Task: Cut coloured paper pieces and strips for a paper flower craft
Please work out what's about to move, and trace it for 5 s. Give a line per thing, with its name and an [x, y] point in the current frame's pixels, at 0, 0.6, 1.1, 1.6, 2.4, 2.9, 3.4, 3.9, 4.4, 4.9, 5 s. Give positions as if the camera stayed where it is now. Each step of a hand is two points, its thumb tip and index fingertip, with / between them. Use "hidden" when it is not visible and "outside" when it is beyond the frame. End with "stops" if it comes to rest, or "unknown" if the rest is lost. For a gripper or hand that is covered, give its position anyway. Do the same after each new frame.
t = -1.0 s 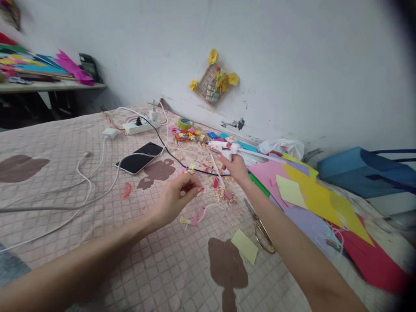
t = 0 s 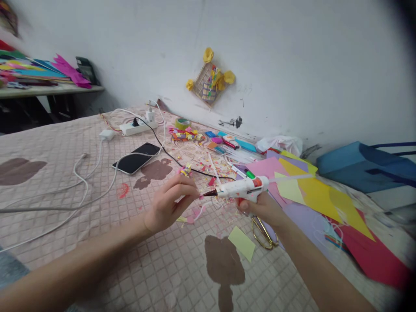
white hot glue gun: [244, 188] [242, 188] [242, 187] [230, 158] [213, 152] stops
white string with paper petals: [194, 216] [194, 216] [194, 216] [194, 216] [194, 216] [199, 214] [203, 212] [206, 214] [210, 219] stops
small pink paper piece: [201, 197] [201, 198] [201, 198] [199, 191] [201, 201] [203, 203] [200, 217] [196, 219] [208, 218] stops
left hand: [193, 194]/[199, 195] [193, 195]/[199, 196] [193, 195]/[199, 196] [194, 191]/[197, 193] [201, 200]/[199, 202] [202, 202]/[199, 204] [205, 219]/[197, 222] [197, 222]/[191, 225] [204, 216]/[206, 220] stops
right hand: [238, 203]/[241, 208] [237, 203]/[241, 207] [236, 202]/[242, 207] [227, 168]/[231, 180] [220, 166]/[221, 159] [213, 207]/[207, 202] [211, 208]/[206, 205] [216, 211]/[214, 215] [219, 218]/[216, 222] stops

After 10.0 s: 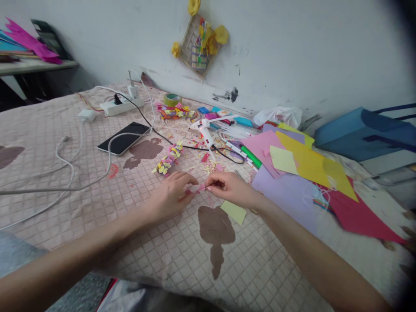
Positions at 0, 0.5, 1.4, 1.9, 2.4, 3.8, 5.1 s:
left hand: [192, 192]/[198, 188] [187, 193]/[188, 196] [203, 183]/[202, 181] [208, 175]/[202, 177] [207, 172]/[201, 175] [210, 172]/[212, 166] unknown
right hand: [212, 189]/[207, 193] [222, 176]/[218, 174] [210, 179]/[201, 177] [219, 165]/[214, 164] [238, 159]/[234, 166] [210, 170]/[209, 175] [212, 172]/[213, 176]

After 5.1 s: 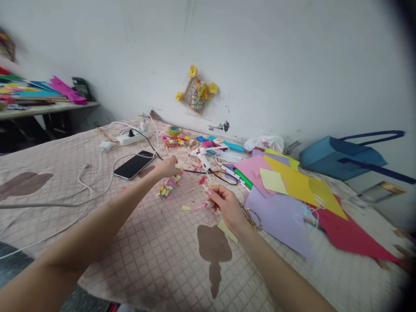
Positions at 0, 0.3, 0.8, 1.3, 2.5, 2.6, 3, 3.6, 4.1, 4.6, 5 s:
white hot glue gun: [201, 154] [201, 154] [201, 154] [201, 154] [201, 154] [201, 154] [201, 154] [201, 154] [203, 145] [199, 171] [194, 171]
multicoloured paper flower garland: hidden [176, 184] [180, 189] [182, 191] [181, 201] [181, 201] [178, 199] [157, 189] [155, 191] stops
white string with paper petals: [203, 204] [206, 199] [205, 187] [204, 186] [203, 190] [203, 189] [204, 193] [209, 205] [205, 204] stops
right hand: [209, 192]/[209, 195] [212, 187]/[212, 190] [208, 180]/[205, 182] [211, 180]/[206, 183] [204, 185]/[203, 189] [204, 185]/[202, 189] [204, 182]/[203, 185] [206, 164]/[207, 164] [200, 153]/[203, 157] [202, 182]/[204, 184] [199, 182]/[201, 185]

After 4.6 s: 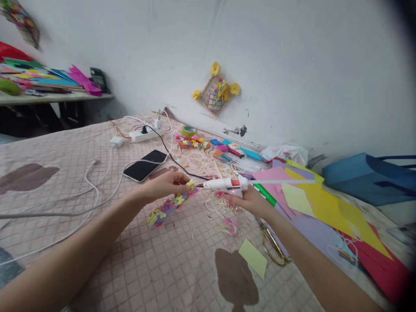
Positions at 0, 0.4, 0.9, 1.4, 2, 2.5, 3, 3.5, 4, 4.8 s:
white hot glue gun: [228, 185] [222, 185] [223, 183] [224, 161] [217, 159] stops
white string with paper petals: [229, 224] [229, 224] [229, 224] [229, 224] [229, 224] [216, 216] [218, 208] [210, 204] [208, 204] [198, 191]
right hand: [226, 197]/[227, 198] [222, 197]/[224, 199] [223, 195]/[227, 199] [221, 171]/[222, 170] [222, 169]/[222, 167] [214, 209]/[216, 211] [205, 194]/[205, 194] [200, 187]/[200, 187] [197, 187]/[199, 186] [199, 184]/[200, 188]

